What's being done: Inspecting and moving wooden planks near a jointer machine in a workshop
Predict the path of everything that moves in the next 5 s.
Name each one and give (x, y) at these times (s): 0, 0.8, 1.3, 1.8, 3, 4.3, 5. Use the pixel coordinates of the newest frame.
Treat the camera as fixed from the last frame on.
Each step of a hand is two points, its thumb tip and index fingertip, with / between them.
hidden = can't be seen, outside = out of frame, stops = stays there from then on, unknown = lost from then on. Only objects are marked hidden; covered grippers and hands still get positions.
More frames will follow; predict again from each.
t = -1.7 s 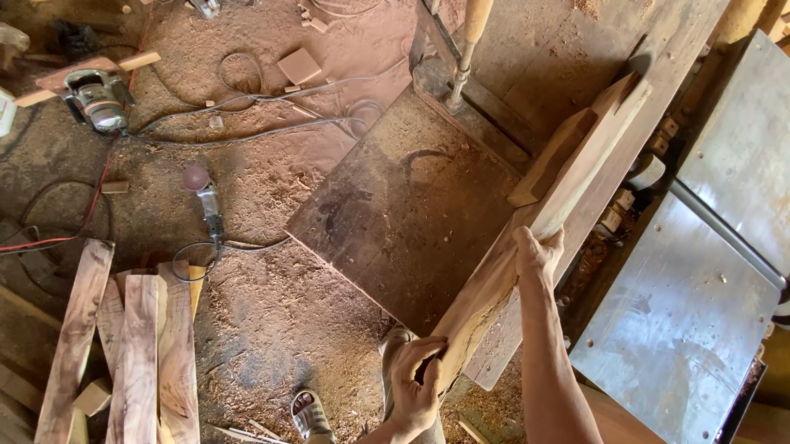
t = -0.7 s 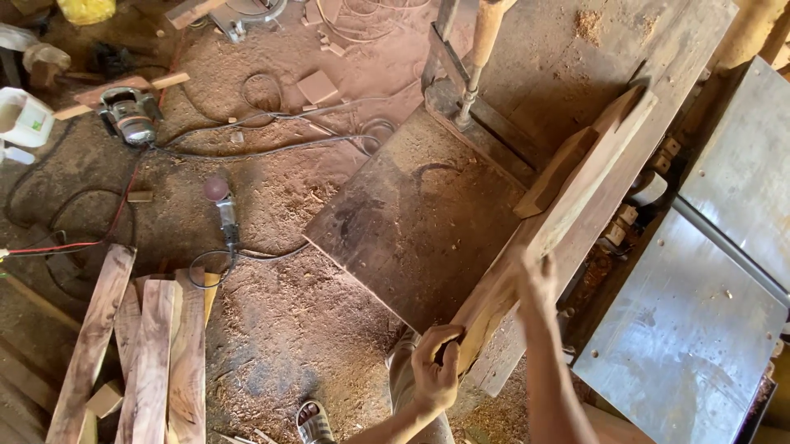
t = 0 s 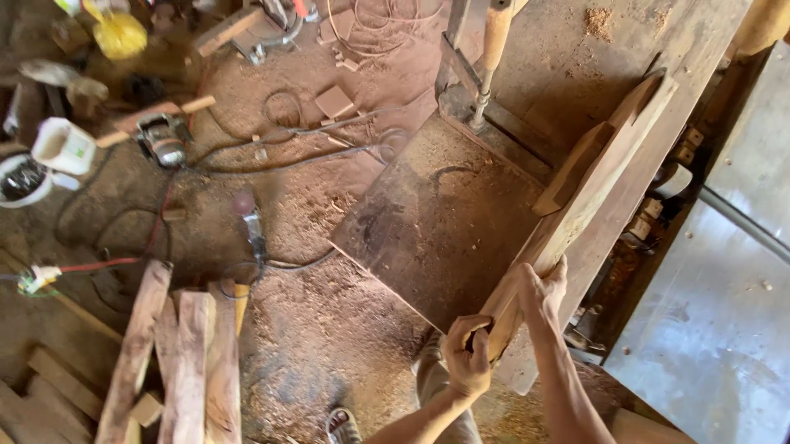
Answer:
long wooden plank with a lengthwise cut: (578, 212) (595, 208) (602, 198) (608, 193) (615, 178) (613, 167) (617, 163)
left hand: (481, 328)/(493, 321) (518, 333)/(516, 323) (528, 330)/(527, 326) (530, 326)/(527, 322) (539, 308)/(535, 312) (549, 297)/(538, 299) (553, 288)/(544, 294)
right hand: (525, 272)/(552, 251) (533, 264)/(565, 244) (533, 257)/(576, 240) (541, 255)/(581, 237) (540, 238)/(580, 224) (524, 247)/(534, 257) (537, 237)/(541, 249)

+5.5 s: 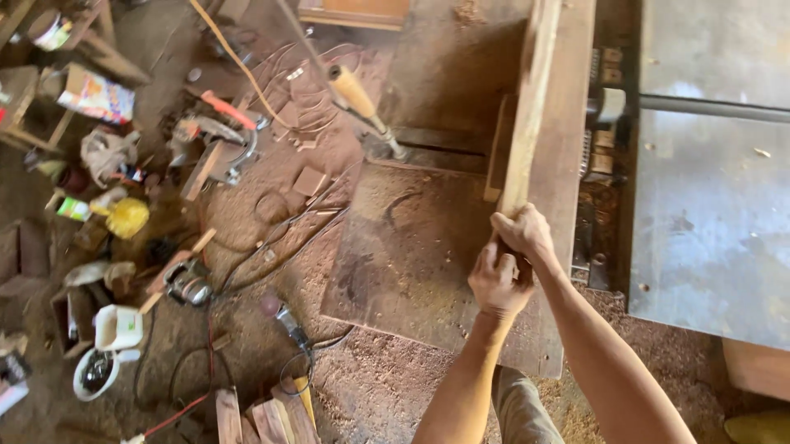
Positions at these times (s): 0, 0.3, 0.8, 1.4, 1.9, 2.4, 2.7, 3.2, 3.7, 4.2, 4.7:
long wooden plank with a lengthwise cut: (527, 117) (528, 117) (525, 107) (523, 138) (522, 111) (517, 106) (518, 101) (519, 94) (523, 80) (525, 70) (528, 57)
left hand: (519, 261)/(513, 266) (519, 254)/(515, 258) (520, 252)/(513, 256) (510, 288)/(501, 286) (501, 238)/(498, 240) (497, 233)/(497, 233) (496, 226)/(497, 226) (492, 208)/(493, 207) (496, 195)/(494, 187) (498, 181)/(499, 174) (499, 168)/(501, 160)
right hand: (494, 218)/(505, 225) (492, 216)/(509, 219) (496, 213)/(512, 216) (490, 247)/(507, 239) (496, 211)/(511, 209) (500, 204)/(514, 200) (498, 198)/(511, 192) (509, 207)/(515, 195) (513, 194)/(519, 184) (516, 184)/(523, 175) (518, 173)/(524, 166)

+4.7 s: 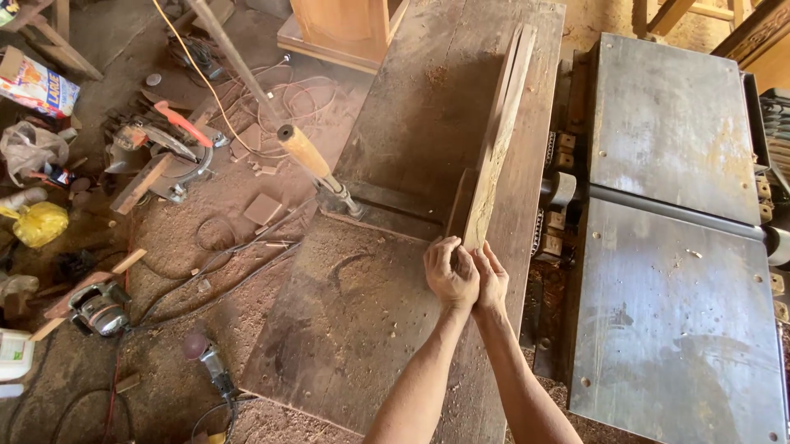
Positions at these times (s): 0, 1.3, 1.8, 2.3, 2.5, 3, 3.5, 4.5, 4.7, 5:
long wooden plank with a lengthwise cut: (496, 142) (497, 144) (500, 134) (502, 126) (502, 126) (502, 121) (503, 129) (508, 112) stops
left hand: (459, 249)/(461, 242) (472, 225)/(467, 224) (475, 218)/(470, 220) (475, 215)/(471, 217) (475, 215)/(472, 216) (475, 211)/(471, 213) (463, 244)/(474, 230) (458, 239)/(470, 228) stops
right hand: (477, 250)/(484, 242) (492, 220)/(495, 217) (491, 217)/(495, 210) (490, 212)/(490, 210) (489, 209)/(491, 210) (490, 203)/(492, 205) (492, 203)/(494, 206) (485, 231)/(487, 224) (486, 229)/(490, 223) (487, 227)/(492, 220)

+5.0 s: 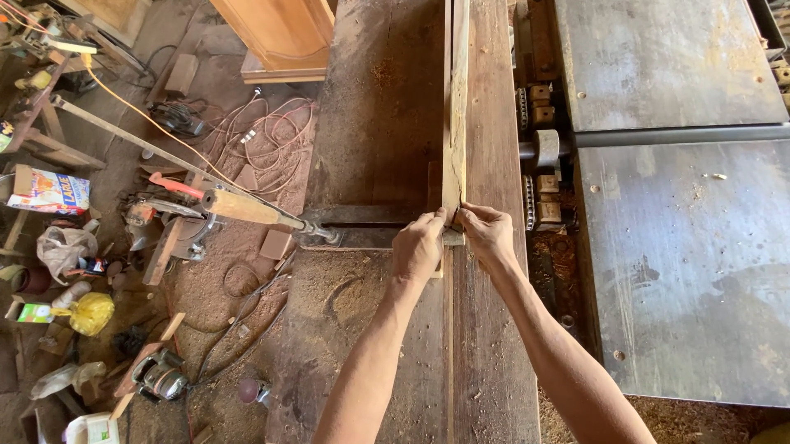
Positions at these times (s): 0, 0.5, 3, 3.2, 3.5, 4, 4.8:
long wooden plank with a lengthwise cut: (457, 84) (456, 81) (451, 54) stops
right hand: (457, 213)/(462, 203) (459, 229)/(454, 216) (250, 256)/(254, 261) (211, 169)/(215, 170) (261, 104)/(261, 105) (342, 30)/(343, 30) (355, 42)/(351, 45)

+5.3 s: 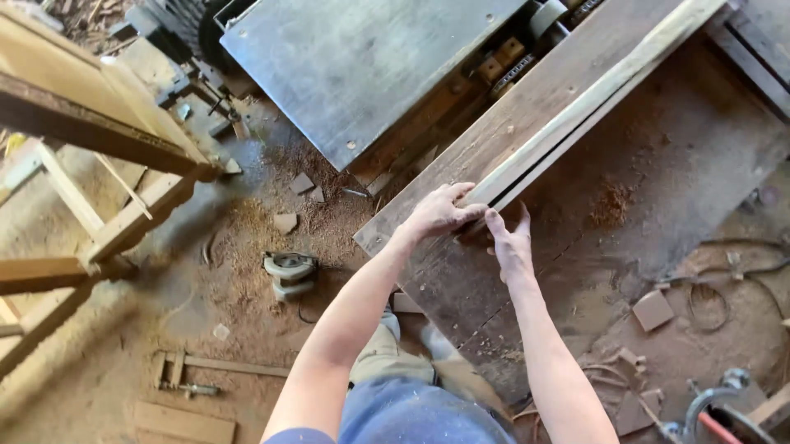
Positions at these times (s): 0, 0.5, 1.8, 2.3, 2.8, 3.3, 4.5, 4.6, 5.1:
long wooden plank with a lengthwise cut: (599, 101) (619, 82) (608, 91) (604, 93) (600, 93) (600, 97) (597, 100) (596, 101) (593, 105)
left hand: (486, 210)/(473, 182) (478, 216)/(485, 174) (461, 233)/(486, 187) (459, 231)/(484, 190) (455, 236)/(480, 194) (454, 235)/(478, 194) (453, 239)/(480, 196) (452, 239)/(479, 197) (465, 252)/(481, 193)
right hand: (491, 206)/(524, 201) (490, 206)/(529, 192) (473, 220)/(520, 198) (467, 223)/(514, 202) (464, 225)/(510, 204) (463, 227)/(509, 205) (460, 228)/(490, 211) (460, 230)/(490, 210) (463, 233)/(476, 216)

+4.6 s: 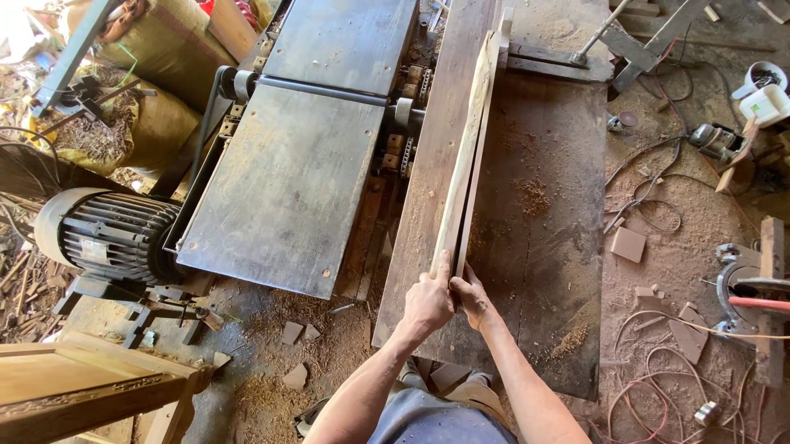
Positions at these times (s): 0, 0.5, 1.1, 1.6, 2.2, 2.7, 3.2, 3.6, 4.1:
long wooden plank with a lengthwise cut: (472, 144) (471, 148) (471, 152) (469, 155) (469, 158) (469, 160) (469, 163) (469, 166) (468, 170)
left hand: (447, 294)/(444, 251) (463, 297)/(443, 249) (455, 304)/(439, 257) (455, 307)/(440, 261) (453, 311)/(438, 267) (453, 316)/(437, 271) (455, 317)/(439, 271) (454, 320)/(438, 274) (452, 326)/(437, 280)
right hand: (448, 283)/(458, 255) (451, 284)/(451, 265) (451, 286)/(449, 272) (449, 288)/(447, 276) (449, 291)/(448, 277) (449, 294)/(447, 280) (450, 298)/(448, 285) (449, 301)/(447, 287) (447, 307)/(445, 291)

